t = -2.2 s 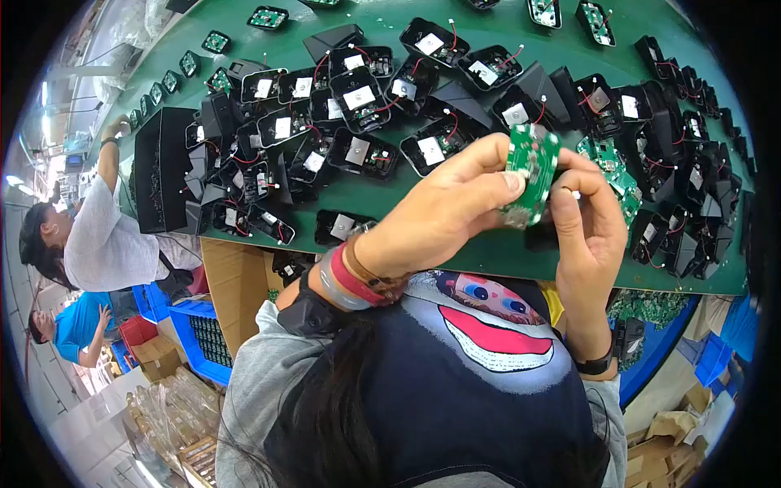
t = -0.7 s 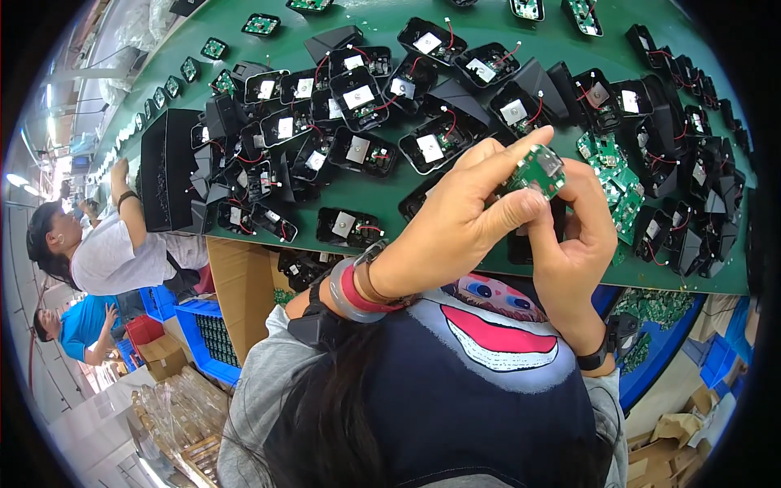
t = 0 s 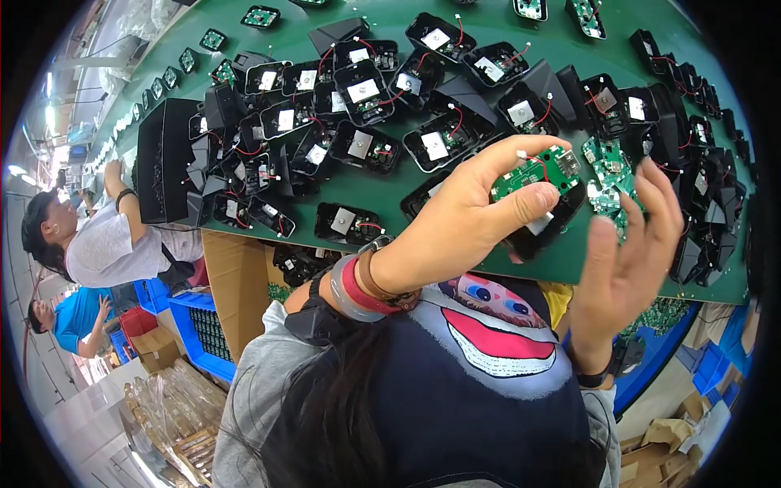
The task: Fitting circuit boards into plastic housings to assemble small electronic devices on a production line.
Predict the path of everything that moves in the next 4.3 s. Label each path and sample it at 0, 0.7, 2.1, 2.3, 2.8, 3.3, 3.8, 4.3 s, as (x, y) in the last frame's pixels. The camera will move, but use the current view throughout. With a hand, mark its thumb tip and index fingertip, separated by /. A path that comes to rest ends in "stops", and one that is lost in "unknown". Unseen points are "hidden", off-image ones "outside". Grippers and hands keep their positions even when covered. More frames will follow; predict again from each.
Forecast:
green circuit board: (537, 177) (550, 159) (569, 163) (572, 163) (567, 179) (565, 187) (570, 189) (560, 189)
black plastic housing: (544, 222) (553, 220) (569, 218) (573, 223) (574, 239) (571, 247) (561, 227) (552, 199)
left hand: (554, 192)/(557, 144) (549, 191)/(550, 141) (547, 198)/(542, 152) (550, 205)/(550, 156) (553, 217)/(556, 170) (553, 232)/(559, 176) (548, 219)/(568, 173) (568, 246)/(574, 140)
right hand: (602, 216)/(631, 173) (577, 193)/(579, 171) (587, 183)/(595, 173) (575, 184)/(584, 175) (579, 199)/(584, 187) (579, 208)/(575, 193) (567, 204)/(592, 148) (579, 186)/(575, 145)

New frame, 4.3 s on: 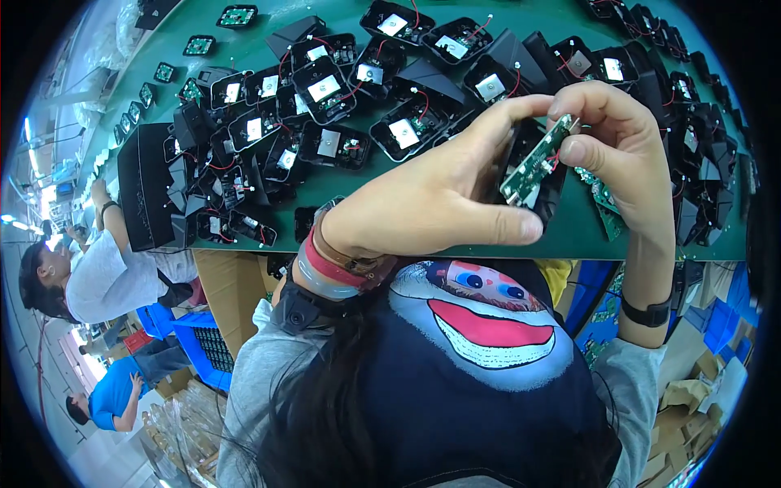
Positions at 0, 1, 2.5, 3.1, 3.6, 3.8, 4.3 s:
green circuit board: (539, 161) (524, 158) (223, 15) (253, 6) stops
black plastic housing: (532, 173) (524, 161) (223, 17) (253, 7) stops
black plastic housing: hidden hidden outside outside (317, 5) (399, 155) (508, 197)
green circuit board: hidden hidden hidden (537, 179) (537, 179) (533, 173) (580, 160)
left hand: (553, 221)/(549, 108) (530, 181)/(543, 109) (255, 1)/outside outside outside (377, 121)/(401, 48) (532, 171)/(542, 170)
right hand: (559, 155)/(550, 113) (555, 156)/(553, 106) (488, 199)/(480, 141) (602, 215)/(599, 191) (584, 171)/(589, 151) (535, 182)/(544, 147) (588, 189)/(593, 188)

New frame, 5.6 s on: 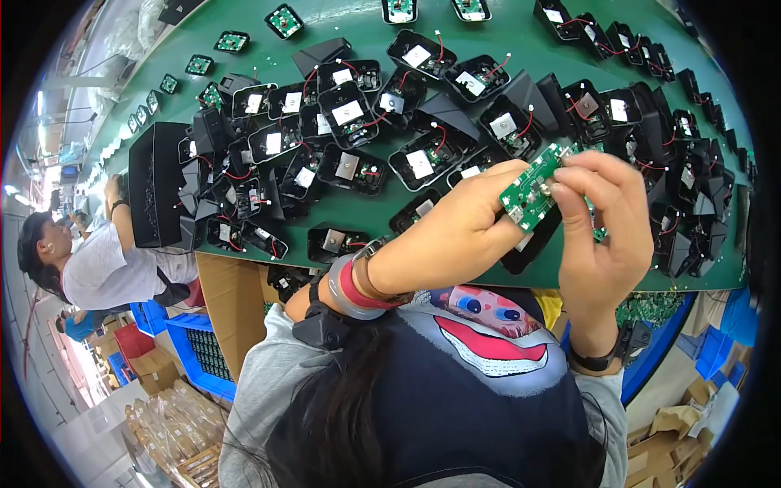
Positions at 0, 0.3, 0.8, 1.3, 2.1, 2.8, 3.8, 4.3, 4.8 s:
black plastic housing: (528, 242) (530, 247) (541, 250) (550, 245) (547, 242) (545, 240) (511, 208) (525, 193) (511, 175)
green circuit board: (538, 185) (534, 177) (536, 182) (550, 181) (562, 194) (552, 190) (533, 217) (523, 193) (511, 173)
left hand: (527, 223)/(546, 202) (550, 209)/(552, 217) (550, 209)/(550, 222) (545, 207)/(558, 214) (545, 229)/(561, 157) (542, 214)/(555, 190) (523, 236)/(537, 187) (523, 215)/(535, 138) (503, 198)/(516, 126)
right hand: (551, 186)/(560, 170) (557, 178)/(561, 166) (560, 193)/(563, 175) (571, 193)/(578, 182) (579, 203)/(612, 202) (562, 203)/(572, 163) (545, 195)/(549, 170) (538, 172)/(538, 139) (511, 195)/(535, 142)

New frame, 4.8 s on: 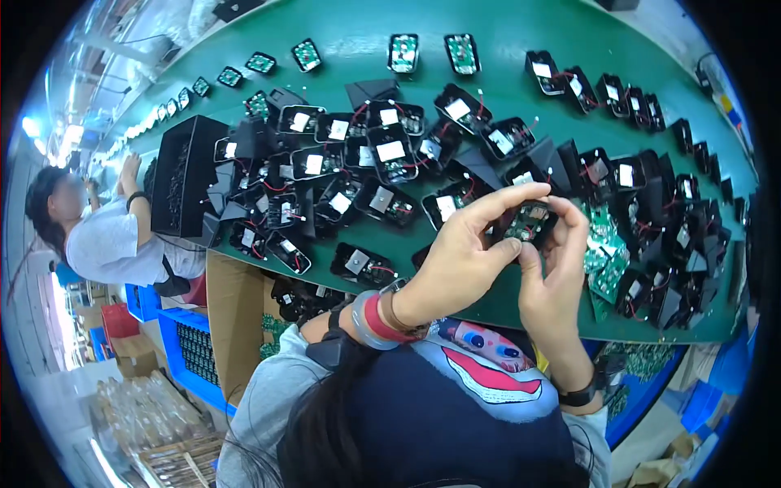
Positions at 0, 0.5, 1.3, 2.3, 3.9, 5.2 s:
black plastic housing: (528, 226) (394, 109) (335, 50) (319, 58) stops
green circuit board: (528, 223) (393, 107) (334, 48) (319, 57) stops
black housing with green board: (403, 54) (403, 54) (403, 54) (447, 132) (536, 227) (536, 242)
black housing with green board: (461, 54) (461, 54) (564, 148) (550, 231) hidden hidden
green circuit board: hidden hidden hidden (595, 220) (576, 192) hidden
left hand: (517, 245)/(536, 183) (367, 130)/(376, 69) (328, 43)/(345, 25) (477, 146)/(460, 102) (546, 244)/(554, 218) (541, 272)/(549, 222)
right hand: (523, 243)/(550, 199) (538, 229)/(547, 158) (558, 167)/(561, 120) (594, 227)/(608, 218) (601, 228)/(635, 166) (559, 248)/(565, 236)

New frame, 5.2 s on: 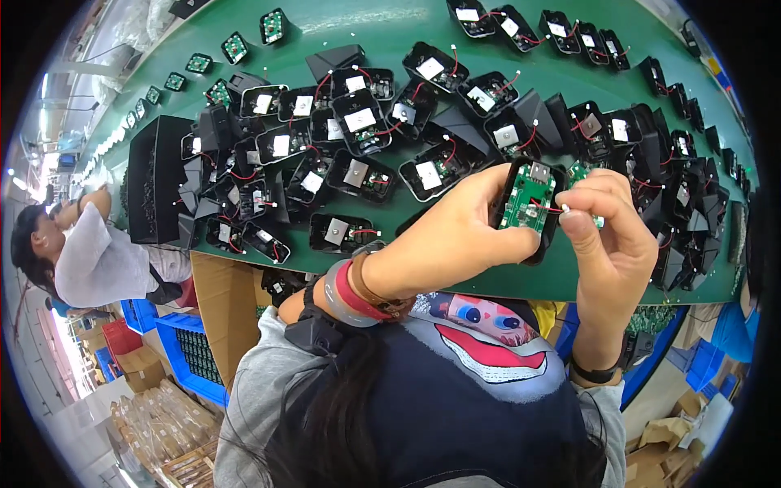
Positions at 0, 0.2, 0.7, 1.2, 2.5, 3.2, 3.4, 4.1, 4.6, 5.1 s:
black housing with green board: (530, 207) (537, 203) (532, 178) (533, 204) (542, 222) (543, 215) (538, 212) (548, 215) (542, 214) (527, 214)
left hand: (539, 241)/(542, 185) (548, 224)/(545, 170) (539, 215)/(542, 194) (549, 220)/(560, 179) (552, 261)/(556, 181) (559, 264)/(555, 170) (557, 260)/(554, 168) (554, 255)/(564, 169) (542, 231)/(559, 183) (525, 225)/(541, 180)
right hand: (558, 214)/(563, 199) (571, 199)/(570, 185) (571, 199)/(575, 187) (571, 220)/(569, 213) (571, 239)/(577, 226) (573, 233)/(579, 224) (567, 225)/(572, 216) (570, 224)/(571, 213) (562, 231)/(564, 221) (538, 226)/(560, 197)

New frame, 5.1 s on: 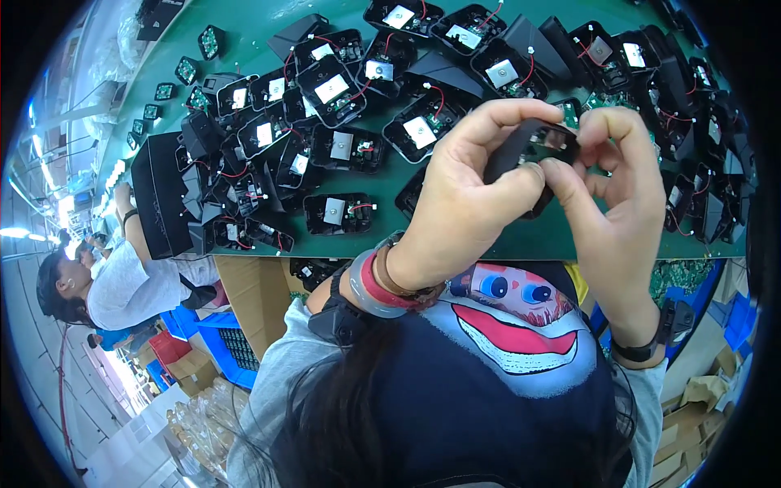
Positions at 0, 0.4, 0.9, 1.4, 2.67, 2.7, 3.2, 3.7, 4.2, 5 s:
black housing with green board: (535, 161) (518, 177) (276, 9) (242, 11) stops
black plastic housing: hidden hidden outside outside (177, 65) (167, 66) (444, 105) (523, 120) (500, 118) (534, 110)
green circuit board: hidden hidden hidden hidden hidden hidden (631, 117) (617, 75) (551, 98) (554, 74)
left hand: (536, 175)/(548, 117) (507, 187)/(534, 115) (275, 13)/outside outside (193, 73)/(176, 76) (174, 72)/(172, 65) (352, 121)/(404, 39) (527, 93)/(518, 43) (523, 103)/(511, 45) (556, 144)/(522, 35)
right hand: (555, 174)/(574, 135) (581, 198)/(584, 188) (647, 207)/(651, 201) (656, 230)/(660, 227) (638, 191)/(643, 182) (641, 184)/(646, 173) (628, 130)/(637, 90) (653, 99)/(631, 41) (588, 124)/(591, 73) (565, 102)/(584, 118)

